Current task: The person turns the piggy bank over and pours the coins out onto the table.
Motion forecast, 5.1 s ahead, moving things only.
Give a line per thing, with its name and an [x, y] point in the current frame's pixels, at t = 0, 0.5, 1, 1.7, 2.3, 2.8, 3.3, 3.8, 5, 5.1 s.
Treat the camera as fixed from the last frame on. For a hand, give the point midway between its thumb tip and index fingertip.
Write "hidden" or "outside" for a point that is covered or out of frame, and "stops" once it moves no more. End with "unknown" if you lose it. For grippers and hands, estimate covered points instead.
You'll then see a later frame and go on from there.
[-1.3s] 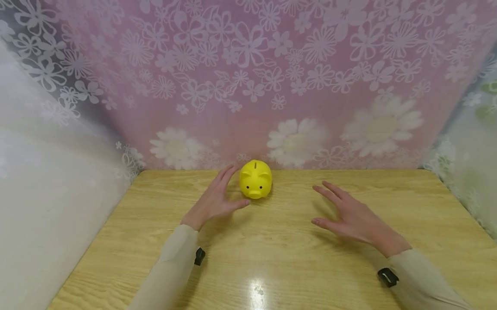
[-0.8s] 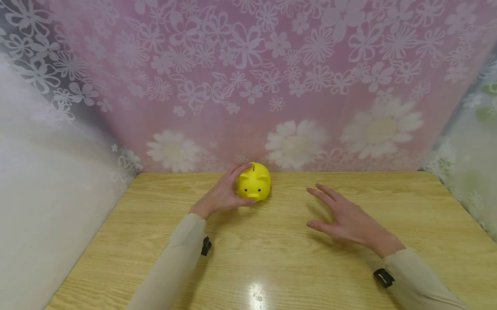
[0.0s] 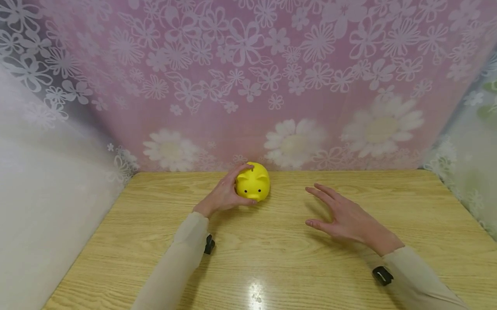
yellow piggy bank: [253, 182] [256, 186] [257, 190] [276, 202] [287, 204] [292, 211] [290, 218] [286, 209] [285, 200] [285, 200]
round black plug: hidden hidden hidden hidden [285, 223] [292, 223] [290, 226] [287, 215] [288, 204] [288, 205]
left hand: [261, 184] [264, 189] [264, 186] [281, 190] [285, 190] [292, 197] [292, 197] [286, 187] [286, 180] [286, 180]
right hand: [311, 204] [313, 203] [306, 205] [292, 214] [303, 211] [309, 204] [305, 204] [307, 198] [293, 206] [293, 207]

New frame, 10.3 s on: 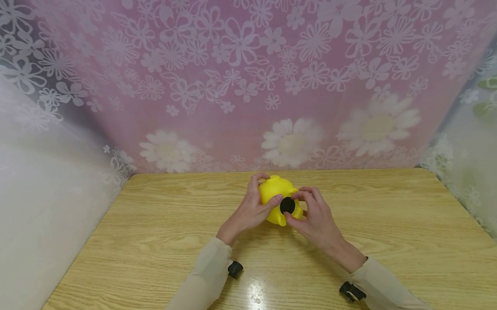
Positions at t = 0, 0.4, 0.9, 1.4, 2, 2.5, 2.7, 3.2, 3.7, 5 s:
yellow piggy bank: [280, 200] [279, 200] [279, 200] [278, 199] [277, 199] [277, 196] [276, 195] [281, 196] [294, 206] [286, 210]
round black plug: [287, 206] [287, 206] [288, 207] [290, 206] [295, 205] [304, 201] [310, 198] [330, 197] [352, 197] [361, 205]
left hand: [281, 185] [281, 185] [281, 185] [279, 185] [279, 185] [277, 180] [276, 178] [281, 177] [294, 187] [284, 190]
right hand: [295, 208] [294, 209] [296, 209] [298, 207] [300, 203] [309, 199] [315, 196] [335, 195] [355, 193] [365, 203]

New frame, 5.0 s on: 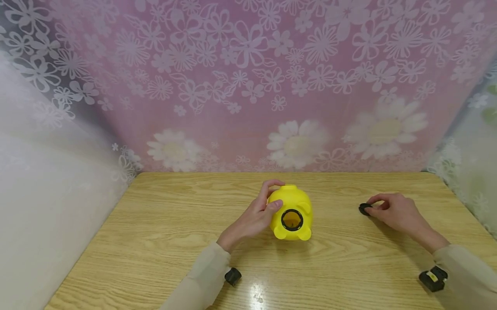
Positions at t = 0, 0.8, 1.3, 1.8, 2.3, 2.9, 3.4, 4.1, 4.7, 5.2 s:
yellow piggy bank: [290, 212] [290, 214] [291, 215] [290, 211] [292, 210] [291, 204] [289, 201] [288, 200] [290, 199] [289, 185]
left hand: [289, 192] [289, 193] [292, 193] [281, 184] [285, 183] [289, 182] [286, 184] [285, 187] [287, 195] [284, 204]
right hand: [371, 207] [337, 197] [314, 203] [311, 206] [314, 208] [313, 207] [311, 196] [303, 190] [303, 195] [304, 205]

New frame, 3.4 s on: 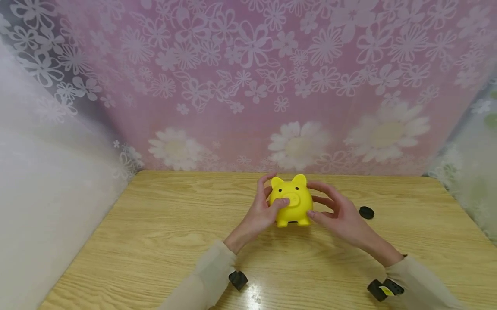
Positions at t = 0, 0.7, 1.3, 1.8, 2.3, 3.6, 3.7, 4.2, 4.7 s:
yellow piggy bank: [290, 201] [289, 201] [291, 199] [291, 186] [291, 187] [288, 202] stops
left hand: [287, 184] [286, 188] [289, 195] [285, 205] [285, 205] [286, 183] stops
right hand: [313, 197] [304, 191] [305, 196] [306, 206] [305, 207] [303, 186] [304, 185] [303, 186] [301, 190]

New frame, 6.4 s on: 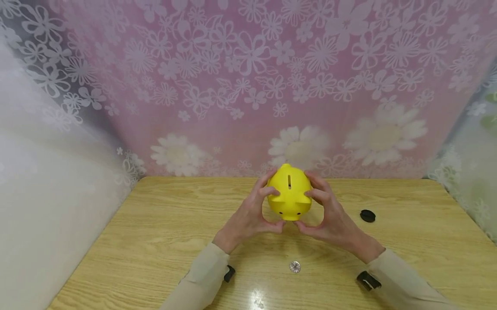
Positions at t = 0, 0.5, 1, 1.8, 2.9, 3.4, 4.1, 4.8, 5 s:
yellow piggy bank: [290, 192] [289, 199] [288, 205] [289, 207] [286, 188] [287, 188] [287, 192] [287, 206] [289, 206]
left hand: [286, 207] [287, 195] [285, 188] [285, 189] [286, 201] [285, 208] [286, 199] [282, 185] [282, 185]
right hand: [305, 207] [302, 198] [302, 193] [303, 192] [303, 203] [302, 210] [304, 199] [301, 190] [302, 189]

